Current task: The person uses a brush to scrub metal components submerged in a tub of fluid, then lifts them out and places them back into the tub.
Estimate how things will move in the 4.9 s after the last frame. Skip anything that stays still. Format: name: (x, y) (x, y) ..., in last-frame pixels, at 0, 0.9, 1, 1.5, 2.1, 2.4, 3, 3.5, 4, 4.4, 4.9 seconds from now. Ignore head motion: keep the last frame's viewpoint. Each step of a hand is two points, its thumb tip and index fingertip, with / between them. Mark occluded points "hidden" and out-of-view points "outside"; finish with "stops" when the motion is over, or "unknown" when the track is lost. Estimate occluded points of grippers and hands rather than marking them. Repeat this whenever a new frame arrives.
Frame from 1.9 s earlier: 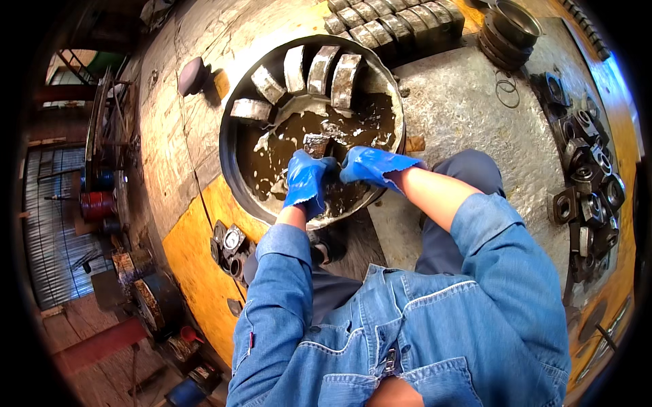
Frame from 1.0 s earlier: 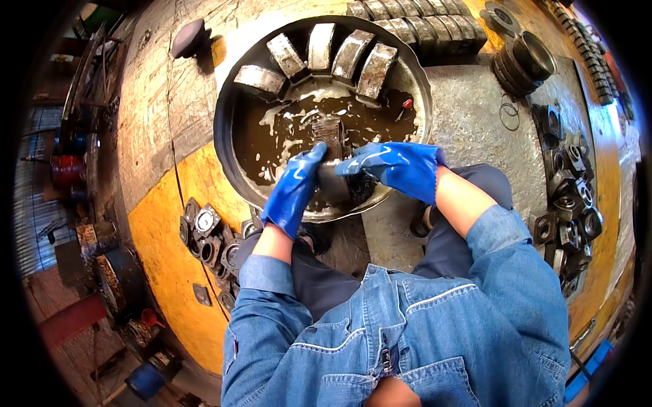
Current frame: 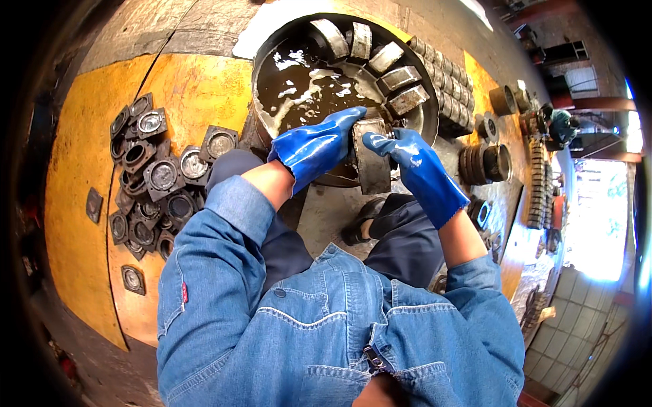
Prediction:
left hand: (358, 109)/(374, 111) (362, 117)/(377, 116) (364, 121)/(377, 117) (367, 124)/(380, 120) (368, 116)/(381, 118) (366, 116)/(376, 121) (366, 115)/(377, 121) (367, 115)/(378, 119) (368, 114)/(378, 120) (363, 120)/(373, 119) (368, 115)/(380, 117)
right hand: (376, 138)/(386, 155) (375, 150)/(387, 144) (372, 152)/(387, 147) (374, 151)/(393, 143) (371, 148)/(387, 142) (369, 146)/(381, 144) (369, 149)/(389, 137) (369, 149)/(386, 141) (371, 147)/(384, 143) (374, 148)/(389, 143) (373, 148)/(383, 143)

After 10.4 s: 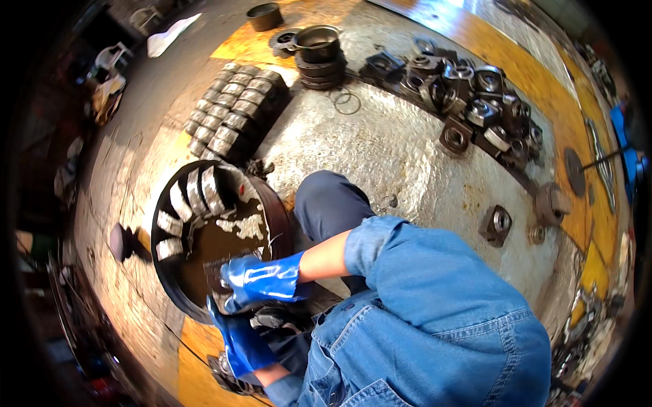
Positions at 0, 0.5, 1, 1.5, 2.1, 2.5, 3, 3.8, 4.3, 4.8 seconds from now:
curved metal bearing housing: (220, 283) (207, 268) (405, 70) hidden hidden hidden hidden hidden hidden hidden
curved metal bearing housing: (170, 248) (170, 248) (170, 248) (170, 248) (170, 248) (170, 255) (180, 261) (227, 281) (223, 275) (223, 275)
thin metal scraper tool: hidden hidden hidden hidden hidden hidden hidden hidden (237, 241) (230, 257)
left hand: (208, 294)/(224, 279) (184, 285)/(199, 281) (370, 66)/(373, 86) (223, 225)/(230, 222) (183, 296)/(193, 291) (163, 263)/(175, 258) (169, 266)/(182, 260) (204, 280)/(218, 278) (215, 290)/(218, 286) (211, 273)/(217, 266)
right hand: (233, 304)/(233, 291) (223, 275)/(220, 271) (420, 66)/(429, 65) (299, 149)/(302, 122) (244, 252)/(243, 236) (252, 256)/(250, 241) (245, 236)/(256, 229) (290, 254)/(288, 254) (237, 226)/(241, 221) (244, 245)/(232, 229)

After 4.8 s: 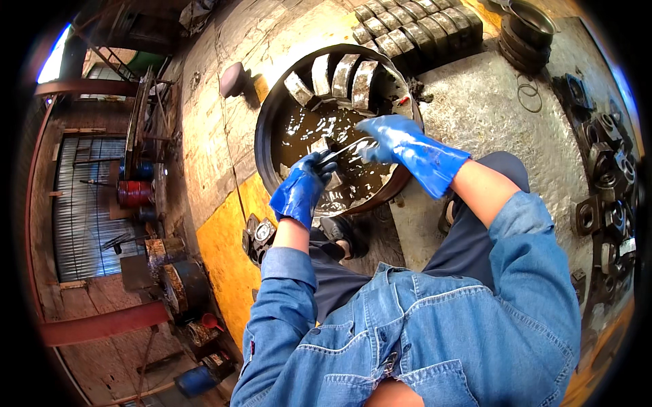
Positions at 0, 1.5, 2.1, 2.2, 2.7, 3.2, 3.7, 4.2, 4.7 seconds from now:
curved metal bearing housing: (325, 161) (313, 174) (315, 169) (314, 171) (314, 169) (313, 171) (312, 172) (310, 180) (300, 186)
thin metal scraper tool: (344, 151) (346, 168) (354, 168) (348, 168) (360, 166) (353, 180) (344, 180) (377, 183) hidden
left hand: (315, 152)/(325, 149) (316, 183)/(303, 182) (322, 179)/(311, 177) (322, 180)/(312, 178) (321, 178)/(311, 177) (319, 182)/(307, 181) (317, 177)/(309, 178) (304, 183)/(305, 163) (303, 181)/(301, 167)
right hand: (368, 151)/(365, 128) (367, 179)/(367, 174) (376, 177)/(376, 174) (373, 175)/(373, 172) (379, 170)/(380, 168) (373, 187)/(375, 184) (369, 188)/(370, 184) (400, 173)/(402, 170) (388, 172)/(386, 158)

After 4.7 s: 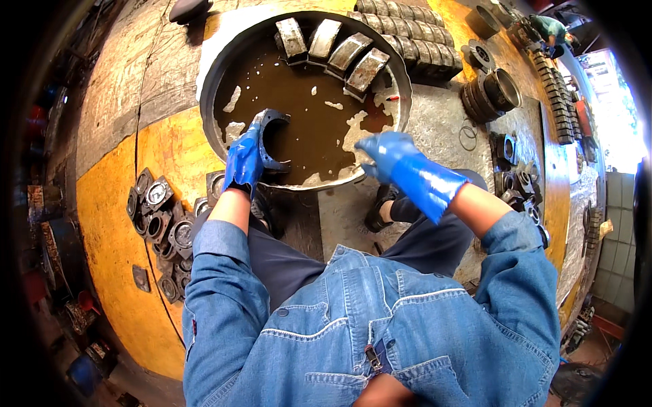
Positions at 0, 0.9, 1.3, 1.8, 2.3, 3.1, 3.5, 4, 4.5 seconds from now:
curved metal bearing housing: (266, 140) (269, 138) (262, 141) (262, 145) (268, 138) (270, 134) (268, 137) (270, 138) (278, 128)
red-handled brush: (391, 99) (360, 112) (284, 126) (285, 121) (343, 117) (306, 149) (292, 158) (315, 117) (326, 136)
left hand: (264, 136)/(263, 120) (258, 133)/(251, 129) (251, 143)/(245, 126) (252, 143)/(245, 126) (250, 143)/(246, 122) (252, 137)/(248, 123) (250, 142)/(246, 124) (264, 123)/(270, 127) (265, 113)/(270, 122)
right hand: (365, 158)/(363, 144) (360, 103)/(352, 106) (283, 127)/(278, 129) (287, 115)/(282, 117) (339, 110)/(336, 117) (299, 149)/(304, 161) (290, 152)/(288, 158) (313, 110)/(315, 118) (328, 125)/(320, 136)

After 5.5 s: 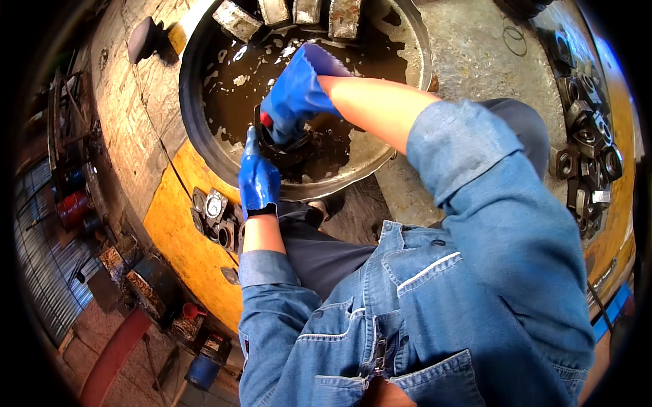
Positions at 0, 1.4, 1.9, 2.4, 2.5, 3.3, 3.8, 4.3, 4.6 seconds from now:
curved metal bearing housing: (277, 144) (277, 127) (272, 125) (275, 121) (274, 123) (277, 122) (278, 127) (274, 121) (273, 122)
red-handled brush: (271, 124) (303, 107) (288, 111) (278, 124) (277, 116) (308, 101) (286, 114) (278, 123) hidden
left hand: (262, 156)/(255, 130) (250, 118)/(265, 116) (252, 118)/(266, 116) (258, 114)/(271, 114) stops
right hand: (299, 130)/(304, 113) (312, 95)/(303, 99) (285, 128)/(285, 133) (303, 145)/(305, 139) (297, 140)/(301, 134) (301, 108)/(299, 96) (287, 118)/(290, 107) (297, 144)/(301, 138) (294, 136)/(296, 128)

